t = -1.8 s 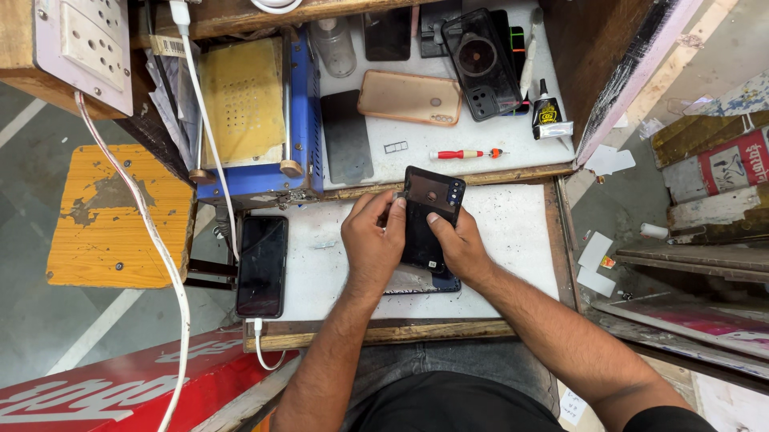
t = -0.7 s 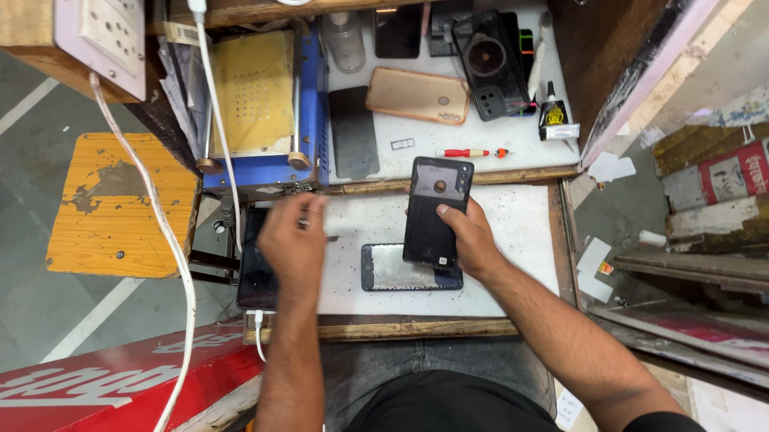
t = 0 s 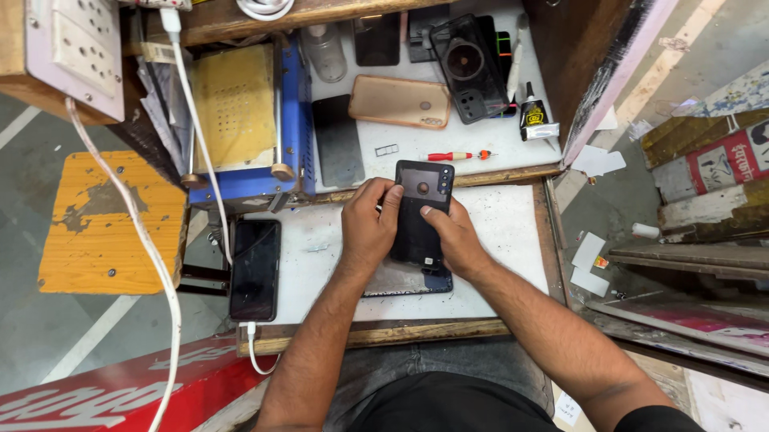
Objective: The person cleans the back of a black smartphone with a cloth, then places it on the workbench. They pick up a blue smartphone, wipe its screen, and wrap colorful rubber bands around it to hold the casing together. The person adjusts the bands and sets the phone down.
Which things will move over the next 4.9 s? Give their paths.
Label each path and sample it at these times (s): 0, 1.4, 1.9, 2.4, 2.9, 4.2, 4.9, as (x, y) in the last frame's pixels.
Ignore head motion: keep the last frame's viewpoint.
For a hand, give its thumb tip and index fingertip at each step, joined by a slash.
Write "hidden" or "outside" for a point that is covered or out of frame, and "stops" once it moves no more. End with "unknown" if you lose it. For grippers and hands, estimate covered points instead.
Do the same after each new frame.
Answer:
phone back cover, blue outside and black inside: (422, 214) (420, 203) (432, 199) (437, 196) (427, 201) (444, 188) (453, 187)
stained cleaning cloth: hidden hidden hidden (277, 54) (306, 349) (454, 227) (464, 234)
left hand: (400, 185)/(397, 187) (381, 192)/(380, 195) (323, 54)/(295, 38) (306, 79)/(283, 37) (294, 359)/(287, 350) (447, 233)/(455, 216) (441, 243)/(452, 228)
right hand: (426, 210)/(413, 198) (428, 209)/(422, 200) (437, 194)/(428, 181) (442, 191)/(432, 176) (432, 198)/(419, 181) (478, 165)/(421, 160) (491, 158)/(429, 151)

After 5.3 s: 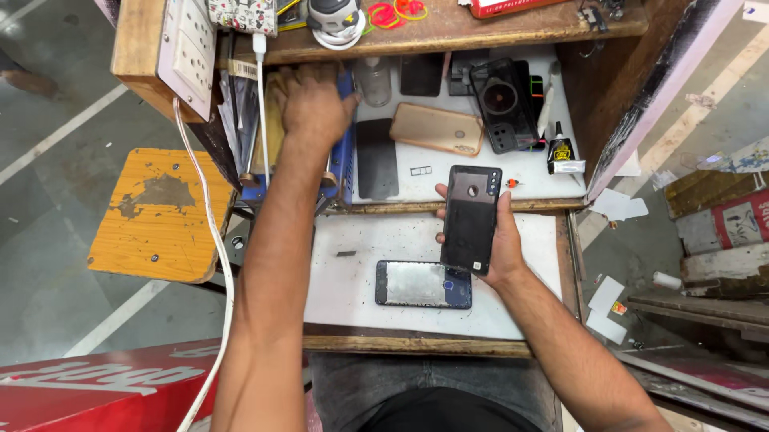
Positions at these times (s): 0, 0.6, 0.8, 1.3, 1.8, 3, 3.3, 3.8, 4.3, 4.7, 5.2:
phone back cover, blue outside and black inside: (470, 220) (467, 219) (458, 224) (446, 238) (450, 234) (413, 243) (355, 245) (360, 255) (359, 258) (358, 257) (368, 267)
left hand: (365, 88)/(333, 66) (375, 177)/(365, 172) (376, 237)/(374, 226) (420, 232)/(416, 223) (424, 227)/(425, 223) (389, 267)/(409, 237) (356, 270)/(346, 245) (368, 285)/(355, 262) (371, 289)/(352, 253) (369, 287)/(349, 249) (380, 282)/(364, 257)
right hand: (511, 189)/(455, 179) (504, 188)/(450, 181) (490, 194)/(438, 189) (459, 223)/(424, 211) (464, 219)/(436, 209) (450, 223)/(442, 228) (475, 205)/(468, 198) (506, 265)/(494, 244) (513, 271)/(513, 262) (491, 291)/(489, 270) (487, 298)/(481, 260)

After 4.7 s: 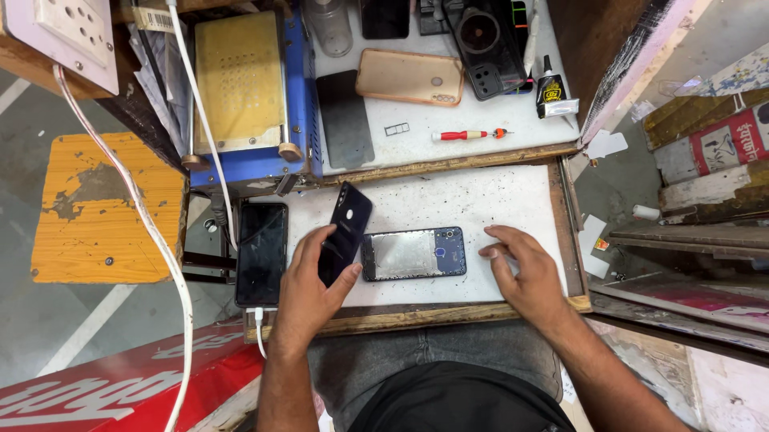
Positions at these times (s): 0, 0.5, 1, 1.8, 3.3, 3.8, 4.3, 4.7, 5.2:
phone back cover, blue outside and black inside: (344, 234) (356, 243) (397, 234) (444, 237) (441, 223) (434, 232) stops
blue smartphone with cracked screen: (413, 253) (420, 243) (439, 240) (446, 239) (443, 222) (435, 233) (433, 236) (430, 233) (429, 230)
left hand: (360, 266)/(332, 227) (371, 259)/(350, 232) (399, 273)/(382, 226) (436, 278)/(437, 232) (440, 262)/(441, 218) (436, 272)/(435, 228) (432, 275)/(433, 230) (431, 272)/(431, 229) (428, 266)/(430, 231)
right hand: (491, 253)/(487, 230) (487, 261)/(478, 222) (513, 246)/(516, 210) (502, 252)/(493, 227) (489, 247)/(481, 220) (476, 257)/(468, 229) (468, 252)/(467, 236) (464, 250)/(462, 228) (462, 249)/(456, 210)

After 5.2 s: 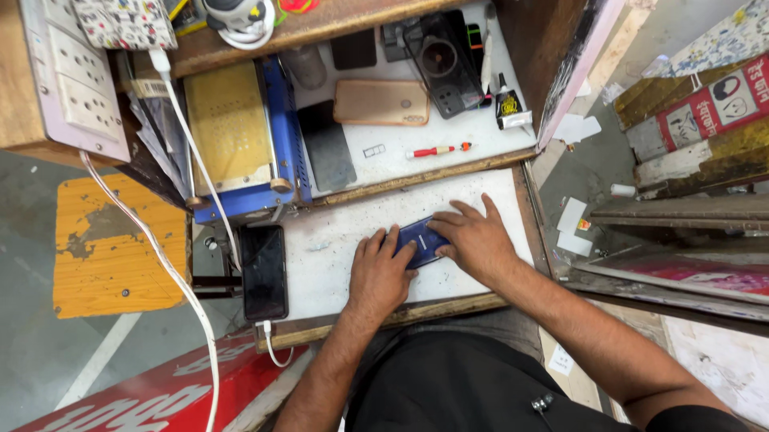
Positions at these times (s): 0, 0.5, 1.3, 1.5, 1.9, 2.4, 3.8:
left hand: (414, 274)/(412, 245) (416, 273)/(409, 240) (447, 266)/(432, 223) (460, 266)/(426, 219) (437, 259)/(394, 215) (415, 268)/(370, 230) (382, 268)/(377, 236)

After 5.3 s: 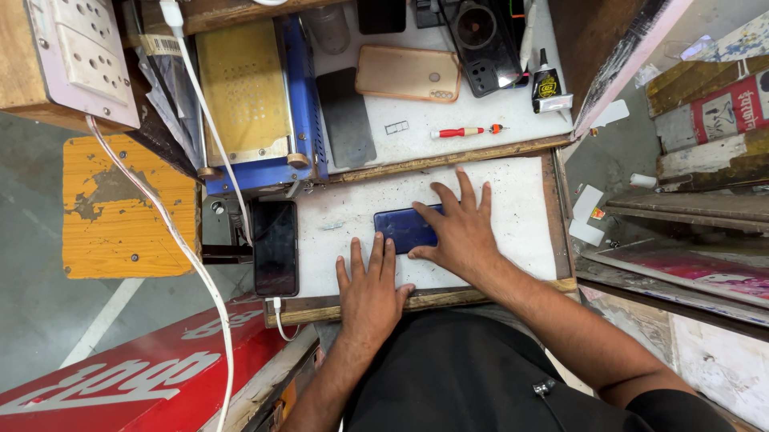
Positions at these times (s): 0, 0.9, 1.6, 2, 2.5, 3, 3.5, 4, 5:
phone back cover, blue outside and black inside: (418, 228) (421, 226) (424, 228) (423, 226) (423, 222) (417, 216) (425, 212) (421, 217) hidden
blue smartphone with cracked screen: (418, 229) (421, 227) (424, 229) (423, 227) (423, 223) (417, 211) (425, 213) (421, 214) (422, 222)
SIM card tray: (396, 126) (396, 126) (396, 126) (396, 126) (396, 126) (396, 126) (396, 126) (398, 125) (352, 234)
left hand: (413, 286)/(389, 242) (410, 276)/(390, 239) (414, 250)/(401, 220) (414, 255)/(405, 215) (417, 246)/(412, 214) (405, 218)/(408, 204) (400, 225)/(411, 212) (398, 132)/(388, 112) (352, 232)/(358, 223)
right hand: (413, 262)/(417, 208) (419, 244)/(411, 215) (461, 252)/(464, 229) (455, 252)/(451, 217) (456, 244)/(450, 213) (449, 217)/(437, 203) (453, 198)/(454, 161) (437, 219)/(429, 200) (453, 231)/(443, 232)

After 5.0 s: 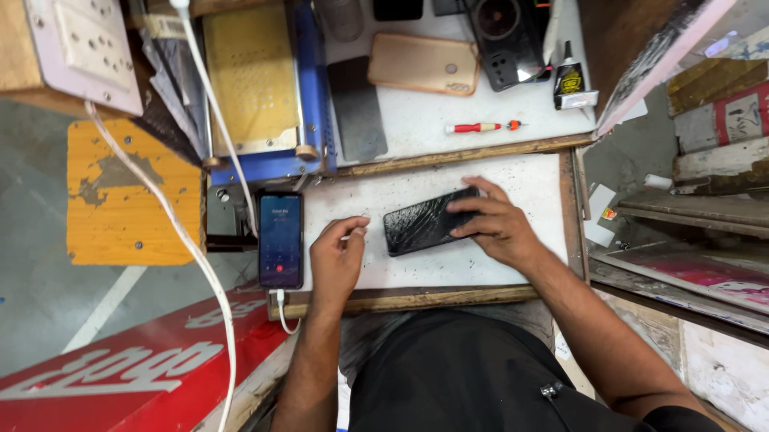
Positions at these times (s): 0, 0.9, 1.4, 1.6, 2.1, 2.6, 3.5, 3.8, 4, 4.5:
blue smartphone with cracked screen: (433, 222) (442, 228) (474, 218) (476, 216) (435, 232) (432, 233) (442, 240) (436, 238) stops
SIM card tray: (359, 230) (427, 213) hidden hidden hidden hidden hidden hidden hidden hidden
left hand: (360, 230)/(366, 220) (428, 212)/(429, 199) (471, 213)/(478, 188) (477, 212)/(475, 187) (474, 216)/(475, 207) (465, 231)/(471, 215) (425, 252)/(422, 237) (423, 247)/(420, 228) stops
right hand: (465, 232)/(455, 233) (461, 227)/(459, 184) (462, 226)/(458, 190) (462, 225)/(458, 189) (463, 224)/(458, 187) (461, 227)/(457, 187) (453, 237)/(449, 224) stops

